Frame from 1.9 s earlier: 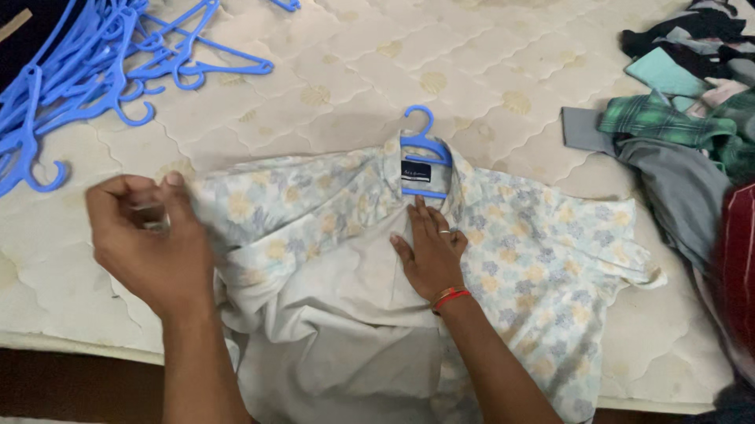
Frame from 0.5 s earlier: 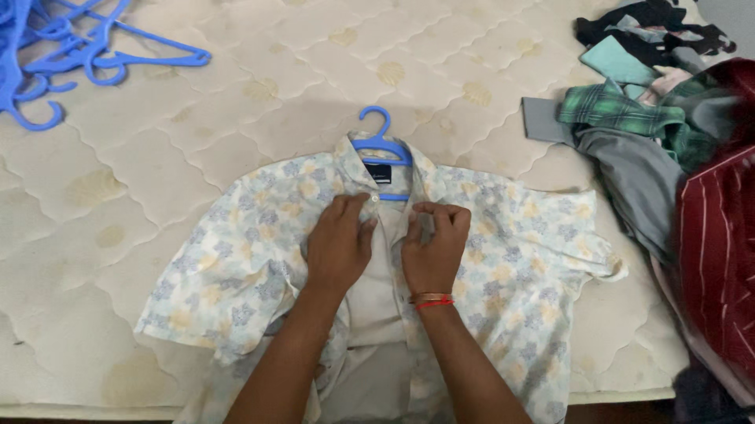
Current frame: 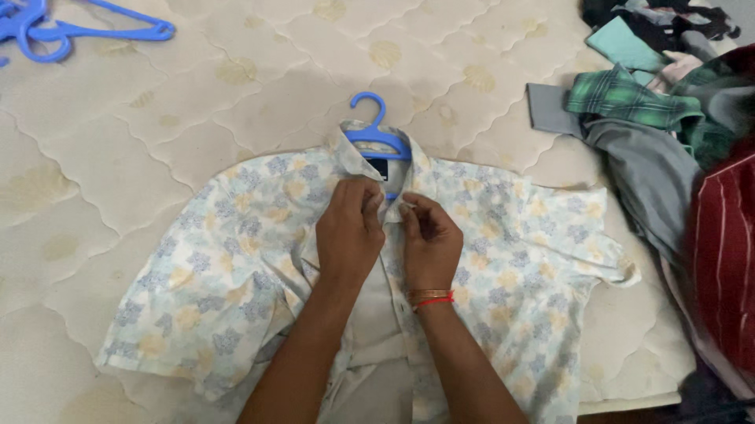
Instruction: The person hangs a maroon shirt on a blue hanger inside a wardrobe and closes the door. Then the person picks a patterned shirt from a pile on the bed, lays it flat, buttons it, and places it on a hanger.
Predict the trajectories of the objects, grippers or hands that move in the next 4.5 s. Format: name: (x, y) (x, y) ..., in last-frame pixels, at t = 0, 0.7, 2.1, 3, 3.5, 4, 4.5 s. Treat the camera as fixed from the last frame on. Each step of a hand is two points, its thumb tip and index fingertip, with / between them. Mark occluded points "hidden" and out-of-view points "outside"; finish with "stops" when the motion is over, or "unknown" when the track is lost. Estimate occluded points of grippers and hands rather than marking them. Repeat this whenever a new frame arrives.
left hand: (374, 198)/(373, 193) (390, 210)/(393, 199) (388, 211)/(390, 202) (399, 210)/(385, 197) (389, 204)/(381, 197) (384, 204)/(371, 208) (391, 222)/(359, 216)
right hand: (404, 212)/(406, 200) (400, 218)/(412, 199) (398, 217)/(406, 204) (402, 221)/(406, 201) (396, 221)/(415, 196) (388, 234)/(413, 192) (380, 230)/(414, 197)

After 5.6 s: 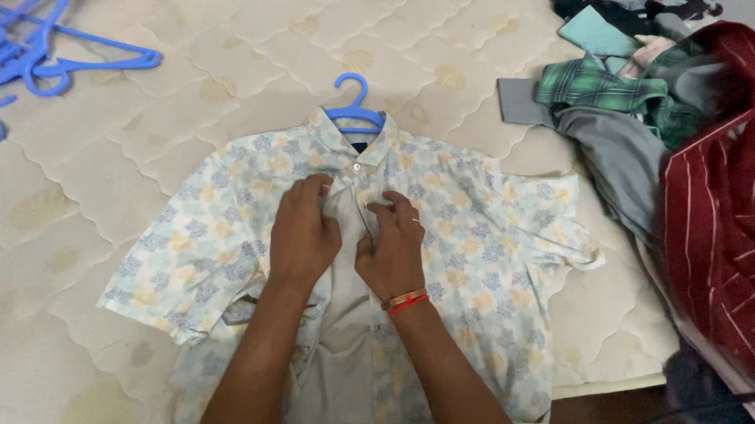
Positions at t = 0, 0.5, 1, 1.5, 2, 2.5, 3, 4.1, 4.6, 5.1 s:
white floral short-sleeved shirt: (356, 269) (357, 280) (354, 288) (355, 292) (353, 291) (356, 293) (356, 292) (356, 290) (356, 288) (344, 286)
blue plastic hanger: (354, 112) (354, 112) (354, 112) (354, 112) (354, 112) (354, 112) (354, 112) (354, 112) (354, 112) (331, 136)
left hand: (324, 222)/(328, 185) (332, 285)/(346, 246) (338, 242)/(328, 225) (337, 237)/(333, 235) (343, 237)/(338, 230) (342, 235)/(345, 225) (350, 240)/(347, 222) (346, 227)/(342, 221) (346, 227)/(336, 220) (362, 178)/(347, 154)
right hand: (367, 238)/(371, 207) (387, 226)/(380, 209) (360, 237)/(361, 222) (359, 242)/(357, 224) (359, 238)/(357, 228) (359, 240)/(356, 222) (362, 241)/(358, 221) (358, 234)/(352, 219) (353, 231)/(356, 224) (370, 222)/(376, 210)

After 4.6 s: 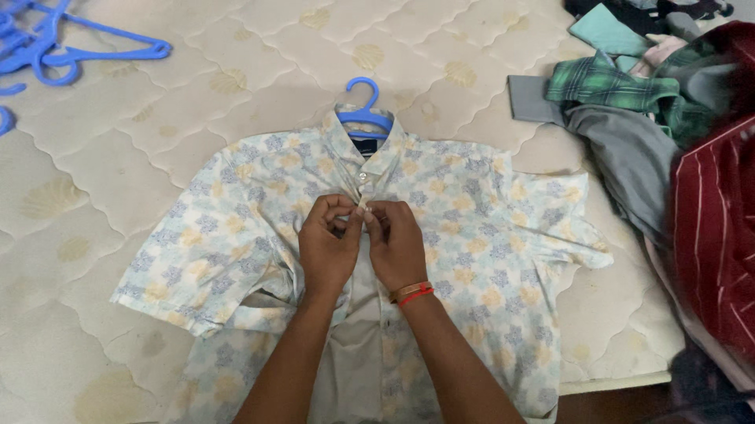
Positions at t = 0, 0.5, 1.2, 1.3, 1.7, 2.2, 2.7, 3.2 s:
white floral short-sleeved shirt: (368, 270) (356, 270) (333, 250) (327, 237) (327, 221) (323, 246) (352, 256) (410, 253)
blue plastic hanger: (365, 115) (352, 117) (330, 92) (317, 77) (324, 54) (304, 77) stops
left hand: (361, 210)/(351, 203) (378, 166)/(365, 141) (339, 150)/(344, 147) (332, 133)/(336, 132) (332, 109)/(336, 90) (204, 245)/(156, 230) (220, 319)/(188, 280) (271, 265)/(234, 249)
right hand: (368, 214)/(370, 208) (385, 206)/(391, 195) (403, 198)/(411, 187) (408, 197)/(416, 186) (440, 213)/(443, 199) (366, 247)/(372, 231) (278, 321)/(300, 259) outside

